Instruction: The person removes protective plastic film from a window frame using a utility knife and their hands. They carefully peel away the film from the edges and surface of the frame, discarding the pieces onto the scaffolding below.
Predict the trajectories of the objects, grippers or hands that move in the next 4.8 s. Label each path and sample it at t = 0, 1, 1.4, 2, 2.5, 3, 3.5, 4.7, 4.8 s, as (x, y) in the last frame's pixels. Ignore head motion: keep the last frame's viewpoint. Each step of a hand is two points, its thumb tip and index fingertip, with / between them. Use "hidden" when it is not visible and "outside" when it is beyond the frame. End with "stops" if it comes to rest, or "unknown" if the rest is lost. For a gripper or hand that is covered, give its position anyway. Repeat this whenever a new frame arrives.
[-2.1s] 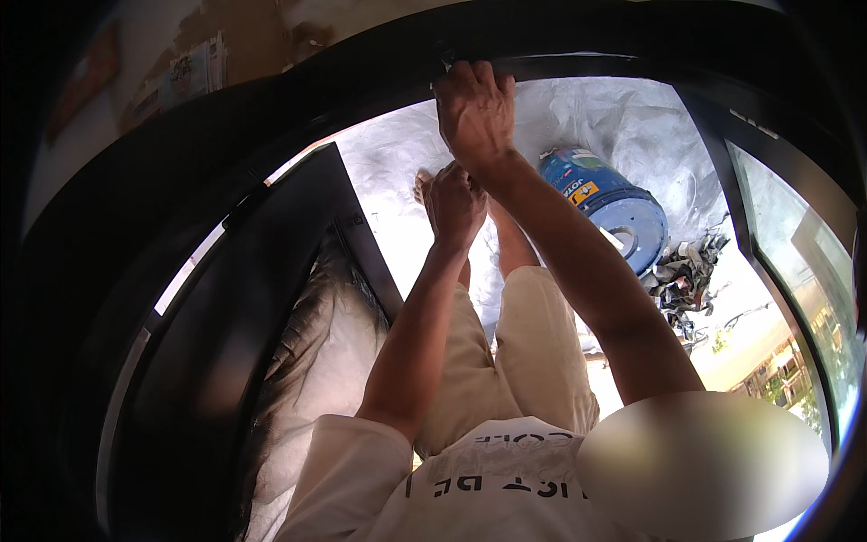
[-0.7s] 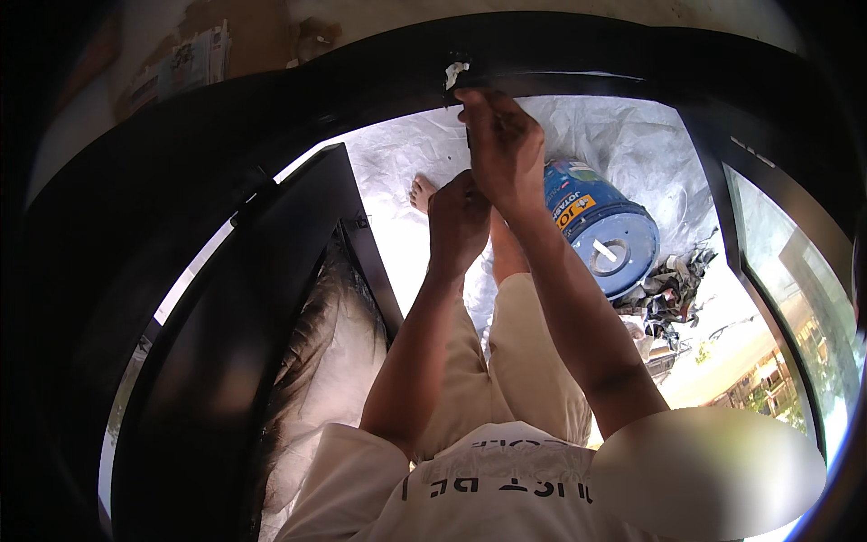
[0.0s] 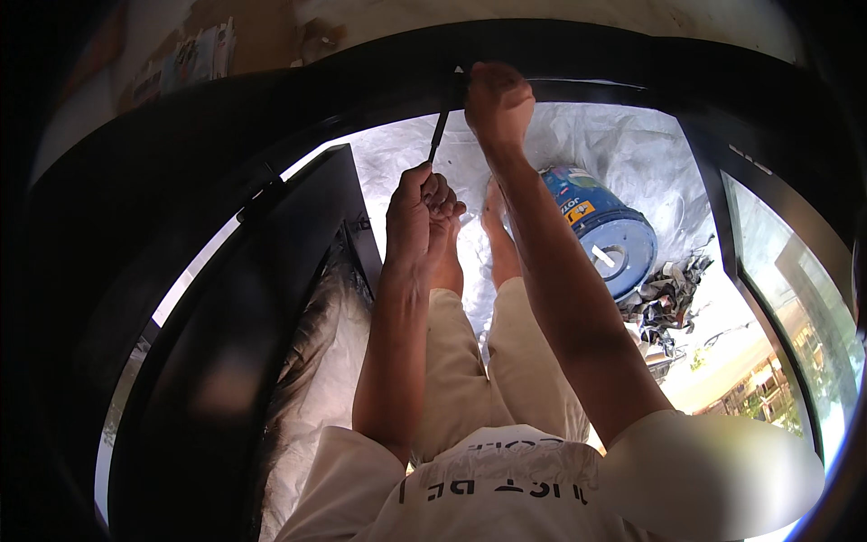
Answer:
metal window stay hook: (439, 133) (487, 130) (453, 96) stops
black-painted tape scraps: hidden hidden (262, 175) (278, 178) (387, 143) (326, 149) (354, 125) (444, 230) (442, 230)
left hand: (427, 163)/(424, 199) (496, 177)/(485, 175) (485, 179)/(457, 161) (473, 239)/(471, 233) (414, 213)/(444, 196) (401, 201)/(414, 193) (384, 207)/(405, 190) (407, 209)/(420, 196) (408, 205)/(422, 196)
right hand: (482, 63)/(481, 73) (587, 254)/(588, 252) (618, 271)/(624, 255) (261, 200)/(258, 193) (360, 121)/(359, 119) (315, 156)/(312, 154) (355, 114)/(350, 121) (277, 198)/(284, 193) (280, 193)/(287, 185)

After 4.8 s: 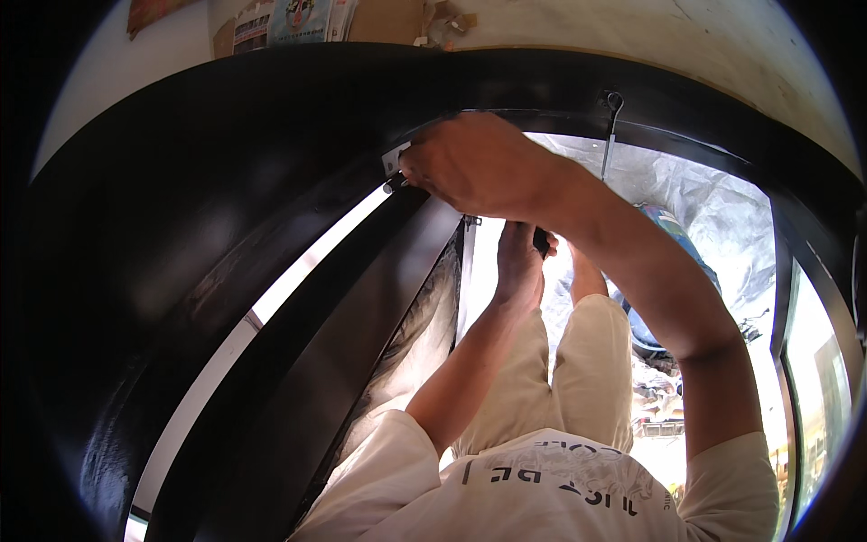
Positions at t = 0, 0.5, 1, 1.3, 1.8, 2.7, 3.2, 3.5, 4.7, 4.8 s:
black-painted tape scraps: (540, 241) (538, 242) (539, 244) (537, 242) (517, 221) (527, 231) (534, 233) stops
white masking tape strip: (398, 179) (416, 167) (434, 155) (445, 149) (446, 141) (424, 167) (403, 165) (400, 160) hidden hidden
left hand: (526, 214)/(540, 209) (524, 215)/(538, 208) (515, 215)/(550, 226) (502, 217)/(545, 225) (483, 204)/(529, 203) (495, 211)/(538, 211) (499, 215)/(542, 215) stops
right hand: (423, 175)/(429, 168) (425, 181)/(417, 178) (417, 182)/(420, 175) (456, 137)/(454, 130) (453, 140)/(448, 129) (441, 156)/(423, 151) (420, 181)/(407, 175) (419, 180)/(408, 175) (421, 174)/(412, 168) (420, 168)/(412, 161)

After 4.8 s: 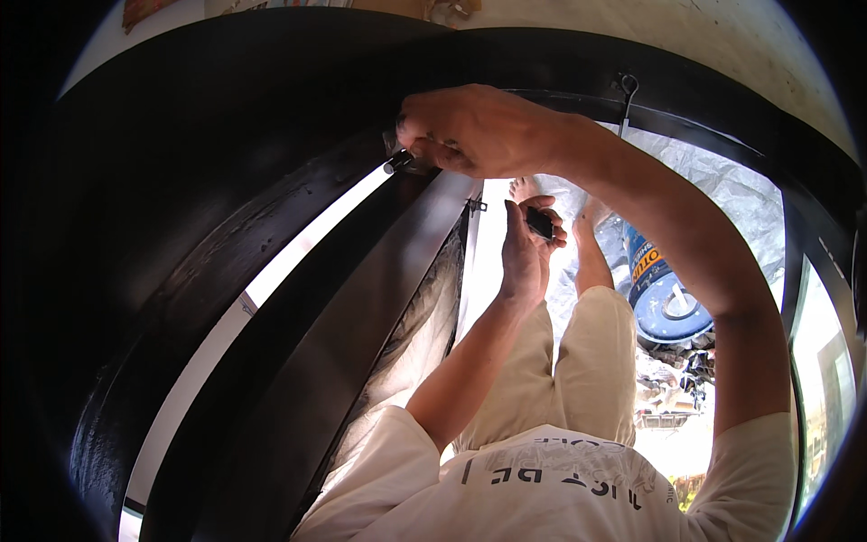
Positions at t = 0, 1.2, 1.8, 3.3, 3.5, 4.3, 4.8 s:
utility knife blade: (681, 298) (681, 298) (681, 298) (681, 298) (681, 298) (663, 274) (740, 292)
left hand: (507, 203)/(550, 204) (679, 426)/(697, 414) (566, 492)/(585, 453) unknown
right hand: (422, 146)/(413, 139) (639, 498)/(681, 481) (666, 420)/(670, 414) unknown

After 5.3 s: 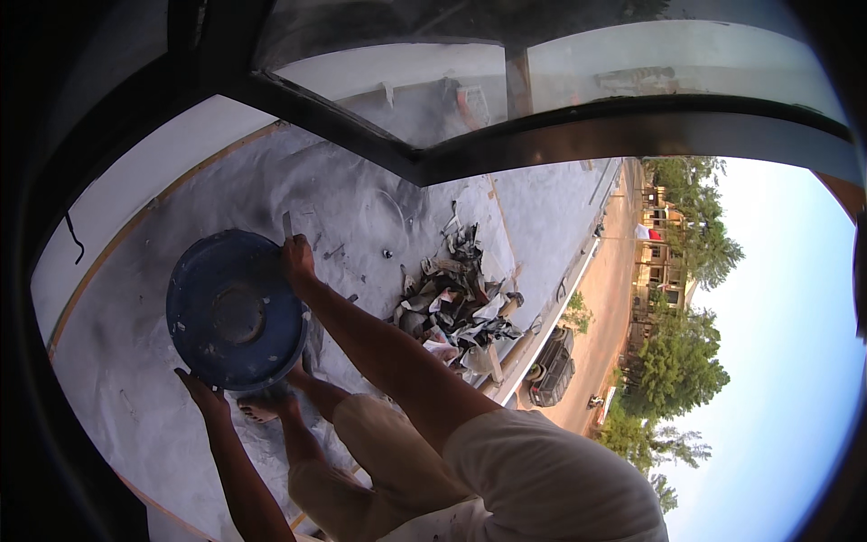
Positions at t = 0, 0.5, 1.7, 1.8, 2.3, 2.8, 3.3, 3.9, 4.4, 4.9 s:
blue paint bucket: (237, 309) (193, 383) (195, 381) (195, 381) (195, 381) (195, 381) (195, 381) (195, 381) hidden hidden
utility knife blade: (287, 226) hidden (363, 402) (393, 380) (349, 372) hidden hidden (121, 313) hidden hidden
left hand: (176, 374)/(195, 360) (175, 457)/(176, 446) unknown
right hand: (283, 247)/(280, 246) (230, 317)/(234, 317) (380, 403)/(384, 398) (383, 410)/(384, 407) (358, 403)/(356, 390) (383, 404)/(380, 392) (402, 336)/(390, 332) (141, 361)/(146, 362) unknown

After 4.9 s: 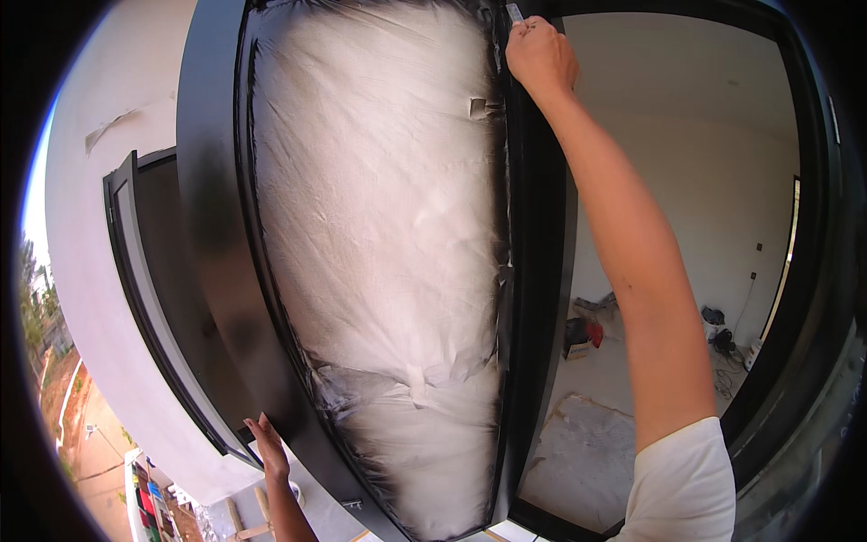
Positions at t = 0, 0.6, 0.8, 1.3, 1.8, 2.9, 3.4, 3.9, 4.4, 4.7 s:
utility knife blade: (515, 15) (526, 138) (528, 181) (524, 434) (265, 39) (250, 141) (302, 65) (366, 0) (478, 82) (487, 167)
black-framed window sash: (379, 271) (390, 287) (385, 314) (410, 323) (397, 267) (395, 302) (398, 279) (391, 286) (380, 293) (379, 292)
paint-stained plastic film: (386, 257) (386, 257) (386, 257) (386, 257) (386, 257) (386, 257) (386, 257) (414, 266) (400, 276) (398, 275)
left hand: (246, 419)/(267, 405) (259, 427)/(261, 413) (258, 429)/(250, 413) (258, 420)/(284, 404) (263, 416)/(290, 400) (261, 417)/(293, 401) (265, 418)/(295, 401) (402, 395)/(377, 353) (397, 384)/(374, 348) (410, 366)/(386, 329)
right hand: (522, 29)/(528, 33) (525, 59)/(533, 64) (532, 201)/(539, 203) (529, 438)/(530, 442) (278, 59)/(290, 70) (256, 164)/(271, 167) (264, 3)/outside (341, 4)/(349, 2) (442, 92)/(442, 90) (455, 169)/(455, 168)

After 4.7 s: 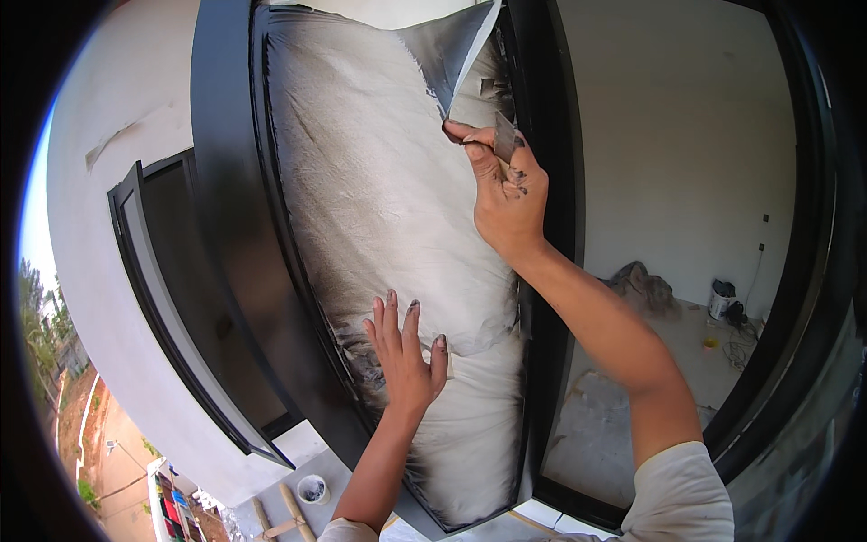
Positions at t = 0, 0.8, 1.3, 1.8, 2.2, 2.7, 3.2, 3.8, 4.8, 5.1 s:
utility knife blade: (504, 138) (380, 1) outside outside (531, 120) outside hidden hidden hidden hidden
black-framed window sash: (400, 271) (381, 297) (370, 274) (375, 251) (403, 200) (424, 206) (411, 173) stops
paint-stained plastic film: (413, 257) (423, 286) (416, 301) (397, 249) (440, 265) (436, 244) (423, 228) (426, 225) (423, 221) (446, 233)
left hand: (437, 338)/(413, 302) (445, 186)/(460, 172) (441, 205)/(457, 178) (447, 210)/(456, 191) (432, 210)/(446, 203) (421, 224)/(427, 211) (432, 235)/(432, 217) (439, 237)/(439, 222) (434, 234)/(418, 220) (489, 256)/(411, 236)
right hand: (475, 141)/(474, 140) (354, 0)/(353, 1) outside (313, 0)/(323, 6) (499, 130)/(502, 138) outside outside outside unknown

